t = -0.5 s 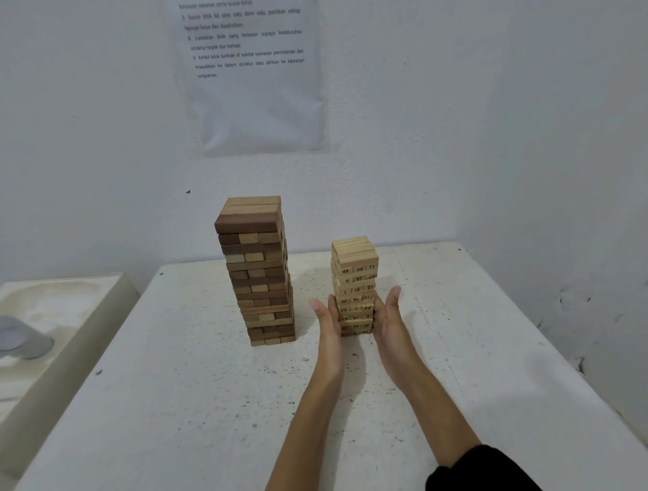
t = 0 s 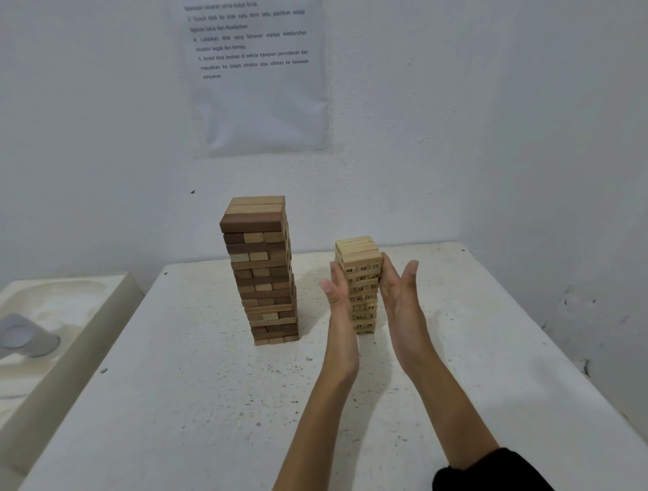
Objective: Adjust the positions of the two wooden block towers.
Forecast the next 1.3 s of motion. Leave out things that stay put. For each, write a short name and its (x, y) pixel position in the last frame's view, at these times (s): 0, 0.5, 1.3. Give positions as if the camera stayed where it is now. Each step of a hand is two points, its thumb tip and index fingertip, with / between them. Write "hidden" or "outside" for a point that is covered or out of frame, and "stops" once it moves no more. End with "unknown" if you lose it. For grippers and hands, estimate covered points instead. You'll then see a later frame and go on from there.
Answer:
left hand: (341, 276)/(340, 252) (341, 277)/(335, 253) (341, 292)/(333, 260)
right hand: (409, 266)/(371, 247) (397, 263)/(367, 250) (396, 269)/(382, 249)

